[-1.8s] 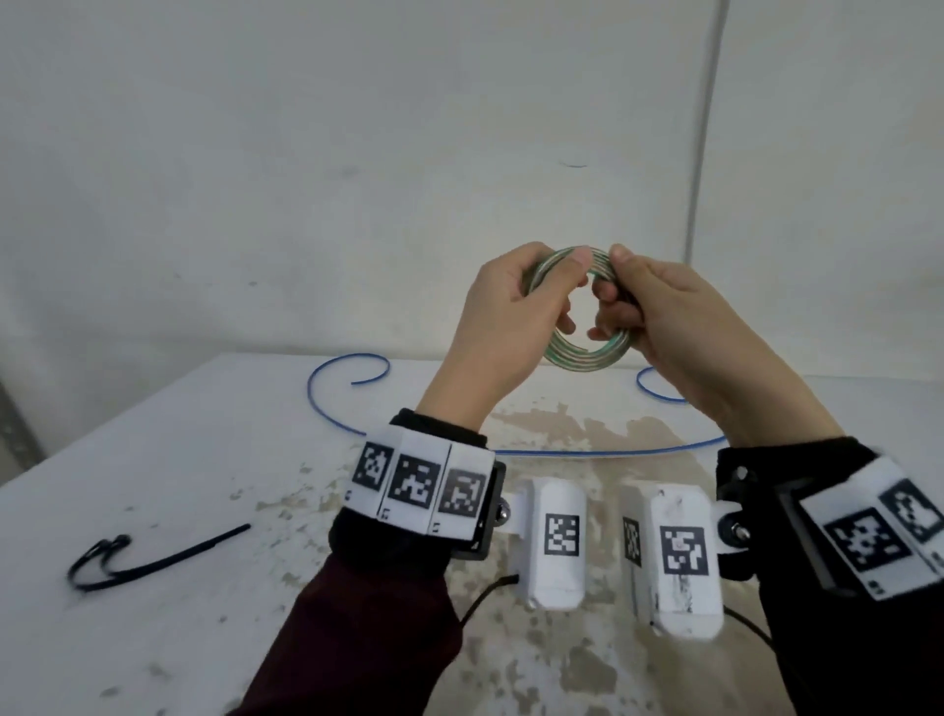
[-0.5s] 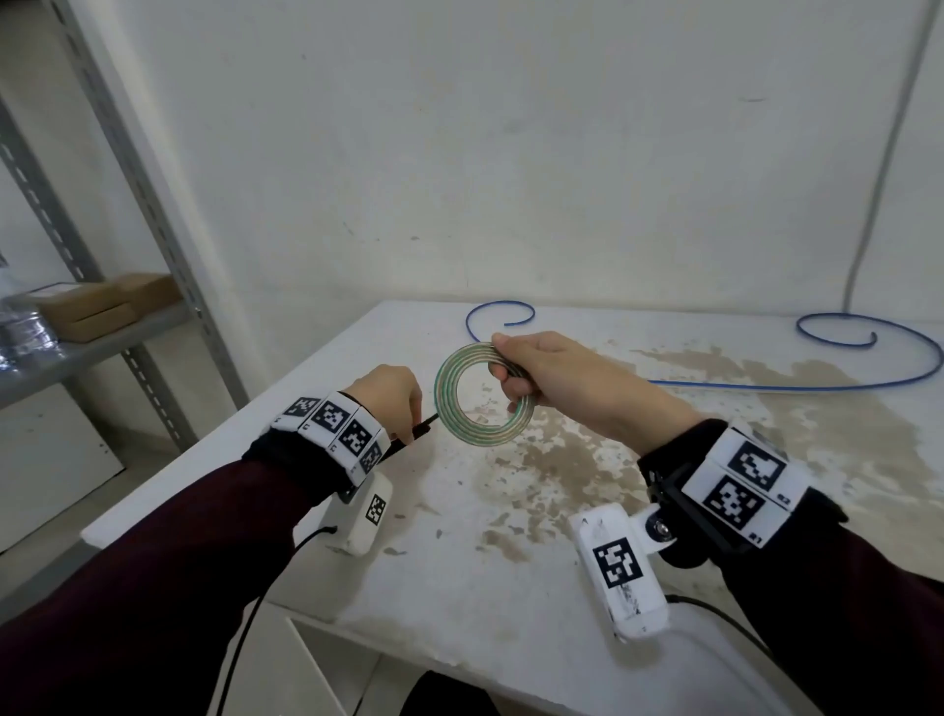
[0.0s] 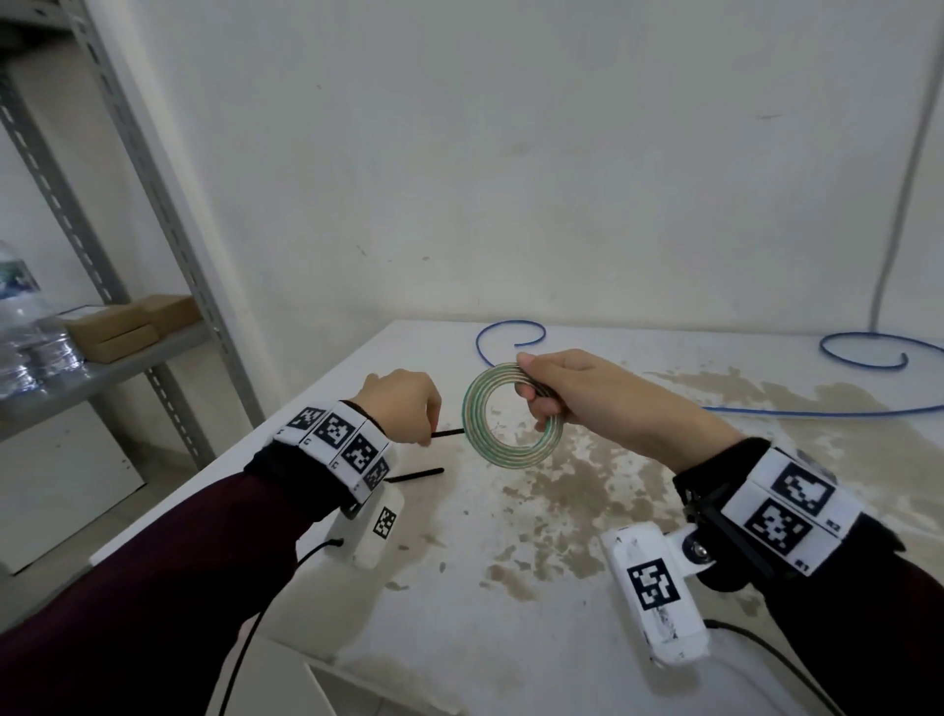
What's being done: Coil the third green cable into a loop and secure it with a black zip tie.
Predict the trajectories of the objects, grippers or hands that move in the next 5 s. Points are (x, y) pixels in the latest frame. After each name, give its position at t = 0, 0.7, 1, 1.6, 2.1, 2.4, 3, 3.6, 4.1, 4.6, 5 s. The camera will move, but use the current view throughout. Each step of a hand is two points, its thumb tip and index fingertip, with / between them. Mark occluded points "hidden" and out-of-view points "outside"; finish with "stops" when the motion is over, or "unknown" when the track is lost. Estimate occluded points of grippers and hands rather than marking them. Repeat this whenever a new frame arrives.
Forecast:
green coiled cable: (512, 416) (724, 333) (748, 346) (738, 317) (733, 320) (709, 304) (719, 314) (710, 309) (704, 309) (705, 340) (741, 344)
black zip tie: (440, 434) (711, 223) (747, 253) (759, 296) (764, 281) (749, 260) (802, 255) (799, 252) (796, 248) (795, 271) (819, 260)
left hand: (426, 437)/(429, 433) (676, 241)/(674, 236) (712, 281)/(709, 228) (730, 251)/(736, 283) (731, 260)/(718, 287) (707, 238)/(719, 259) (719, 246)/(737, 257) (708, 242)/(737, 241) (721, 243)/(744, 249) (731, 280)/(762, 291) (759, 276)/(791, 294)
right hand: (517, 350)/(526, 397) (726, 263)/(745, 314) (736, 279)/(765, 326) (741, 252)/(759, 300) (740, 253)/(745, 310) (728, 303)/(714, 255) (750, 240)/(779, 278) (741, 243)/(751, 274) (740, 238)/(753, 274) (747, 254)/(763, 263) (798, 219)/(812, 230)

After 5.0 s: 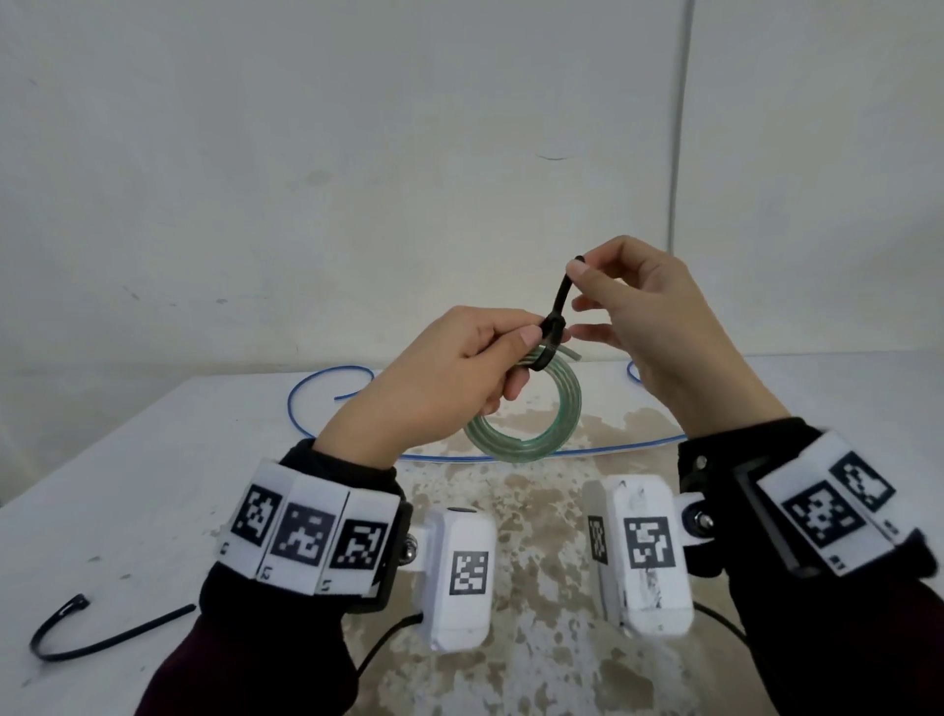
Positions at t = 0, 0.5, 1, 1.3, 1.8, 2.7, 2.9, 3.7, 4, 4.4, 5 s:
green coiled cable: (524, 404) (510, 409) (519, 390) (532, 384) (522, 382) (507, 382) (511, 380) (508, 391) (500, 372) (507, 382) (515, 380)
black zip tie: (553, 323) (543, 325) (547, 286) (556, 273) (566, 280) (558, 280) (558, 277) (552, 293) stops
left hand: (531, 328)/(566, 344) (518, 332)/(542, 349) (517, 308)/(556, 327) (526, 318)/(560, 311) (525, 319)/(548, 301) (511, 315)/(545, 320) (527, 305)/(550, 323) (526, 317)/(541, 343) (523, 327)/(515, 347) (523, 345)/(510, 361) (550, 305)/(549, 330)
right hand: (566, 262)/(578, 274) (559, 254)/(559, 273) (538, 268)/(567, 289) (545, 251)/(558, 272) (552, 350)/(531, 288) (546, 276)/(545, 291) (546, 266)/(559, 289) (539, 273)/(552, 297) (539, 288)/(539, 294) (541, 292)/(540, 302) (540, 270)/(548, 294)

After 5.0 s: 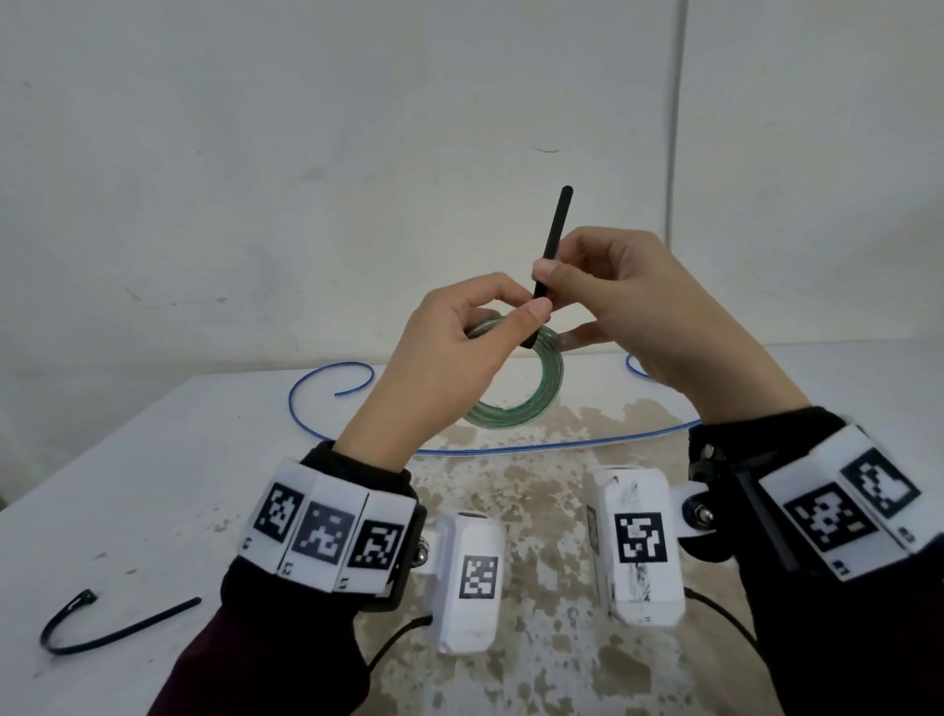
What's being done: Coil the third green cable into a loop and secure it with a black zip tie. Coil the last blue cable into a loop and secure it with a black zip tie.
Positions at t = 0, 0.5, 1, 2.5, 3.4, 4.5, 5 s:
green coiled cable: (510, 372) (520, 400) (503, 379) outside outside outside outside
black zip tie: (543, 283) (541, 307) (519, 304) outside outside outside hidden
blue cable: (531, 447) (531, 447) (531, 447) (531, 447) (531, 447) (687, 423) (712, 455)
left hand: (544, 297)/(543, 322) (550, 327)/(533, 365) (519, 300)/(529, 336) (881, 467)/(919, 471) (867, 470)/(912, 485) (651, 351)/(613, 326) (576, 311)/(581, 327)
right hand: (533, 262)/(542, 286) (529, 288)/(548, 305) (524, 287)/(514, 324) outside outside (715, 334)/(700, 332) (691, 283)/(677, 244)

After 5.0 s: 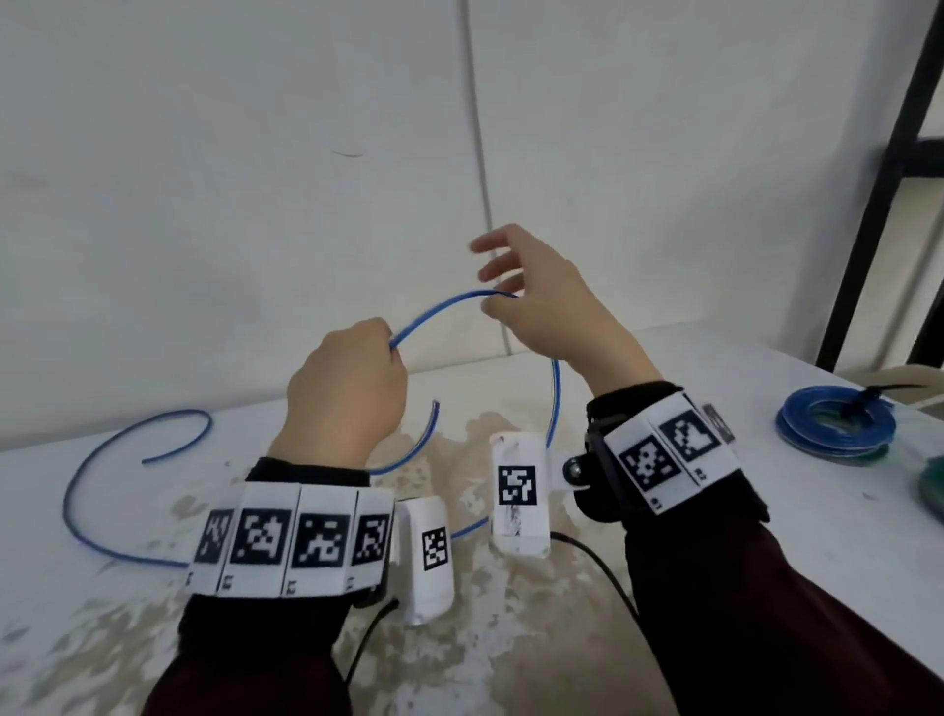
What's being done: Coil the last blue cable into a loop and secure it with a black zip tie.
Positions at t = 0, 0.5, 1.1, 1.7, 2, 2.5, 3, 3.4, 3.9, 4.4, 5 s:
blue cable: (469, 528) (477, 579) (472, 590) (558, 366) (552, 365) (543, 341) (407, 284) (416, 276) (444, 288) (411, 304) (398, 299)
left hand: (374, 339)/(387, 355) (381, 304)/(410, 302) (349, 308)/(370, 332) (372, 235)/(399, 248) (384, 229)/(389, 288) (367, 255)/(354, 279) (330, 232)/(333, 258) (348, 251)/(333, 267) (381, 284)/(401, 319) (357, 259)/(376, 303) (346, 235)/(336, 304)
right hand: (491, 296)/(473, 256) (500, 264)/(503, 286) (458, 208)/(449, 248) (425, 193)/(419, 243) (392, 256)/(417, 305) (425, 229)/(411, 284) (384, 252)/(365, 302) (393, 230)/(395, 271) (394, 223)/(406, 289) (379, 253)/(381, 310) (386, 250)/(371, 305)

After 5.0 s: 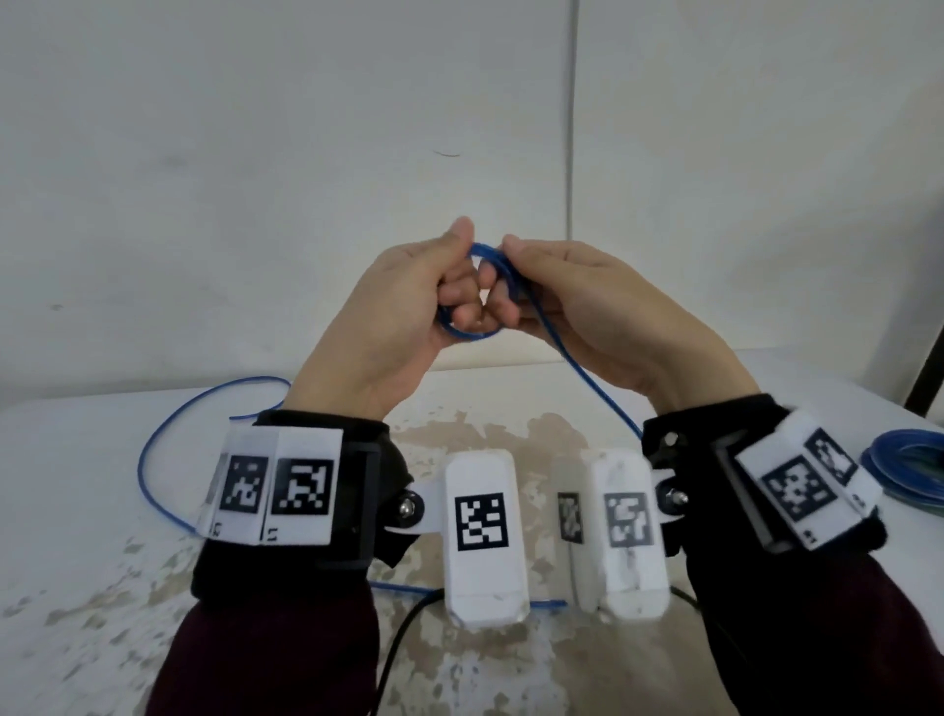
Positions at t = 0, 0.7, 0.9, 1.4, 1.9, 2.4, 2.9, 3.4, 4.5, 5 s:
blue cable: (479, 294) (503, 300) (492, 293) (495, 298) (479, 292) (475, 277) (461, 273) (468, 276) (501, 286) (510, 292)
left hand: (472, 227)/(464, 287) (477, 247)/(473, 290) (473, 230)/(466, 283) (476, 226)/(470, 283) (461, 221)/(451, 278) (443, 203)/(444, 261) (419, 209)/(430, 262) (435, 212)/(436, 268) (470, 233)/(477, 282) (491, 240)/(498, 260)
right hand: (504, 243)/(489, 292) (510, 235)/(516, 294) (512, 232)/(504, 294) (504, 234)/(499, 289) (479, 323)/(475, 291) (485, 262)/(475, 293) (497, 236)/(482, 281) (503, 236)/(465, 268) (517, 224)/(518, 277) (519, 223)/(505, 302)

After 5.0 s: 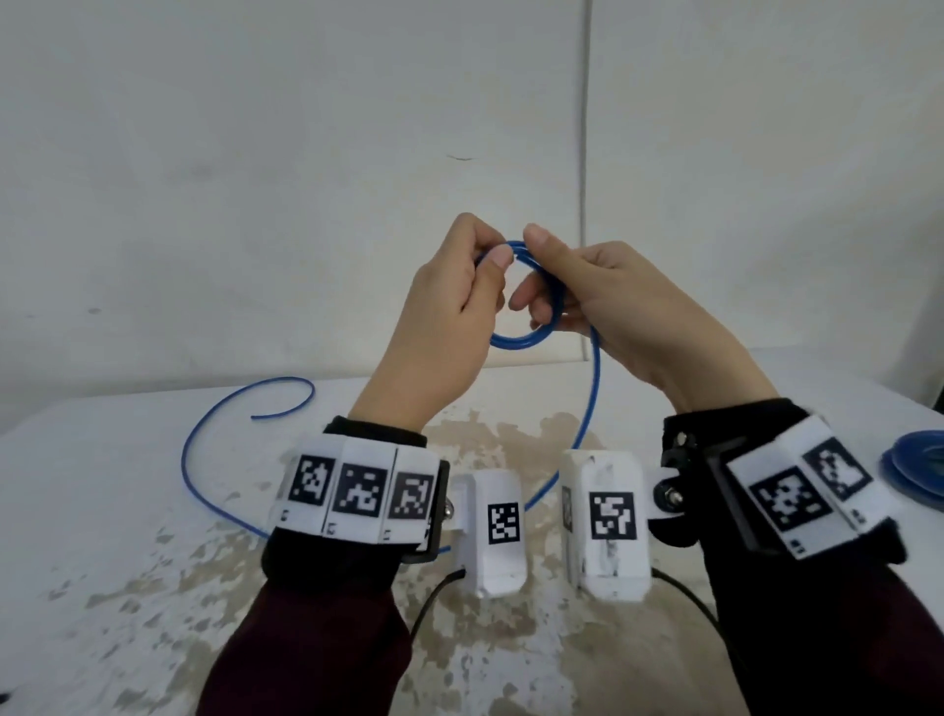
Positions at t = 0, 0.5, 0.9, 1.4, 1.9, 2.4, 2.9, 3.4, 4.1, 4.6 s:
blue cable: (518, 295) (520, 331) (520, 317) (503, 302) (521, 309) (535, 308) (510, 304) (496, 292) (523, 267) (522, 287)
left hand: (499, 245)/(505, 265) (508, 284)/(513, 311) (505, 263)/(511, 305) (489, 257)/(478, 288) (499, 260)/(499, 305) (503, 267)/(507, 313) (485, 263)/(495, 307) (457, 240)/(466, 286) (490, 282)/(502, 267) (506, 306)/(497, 288)
right hand: (526, 228)/(513, 305) (512, 258)/(532, 315) (518, 239)/(522, 297) (525, 233)/(505, 290) (517, 236)/(511, 301) (532, 232)/(533, 291) (517, 238)/(518, 296) (528, 233)/(499, 284) (549, 208)/(535, 258) (537, 229)/(532, 277)

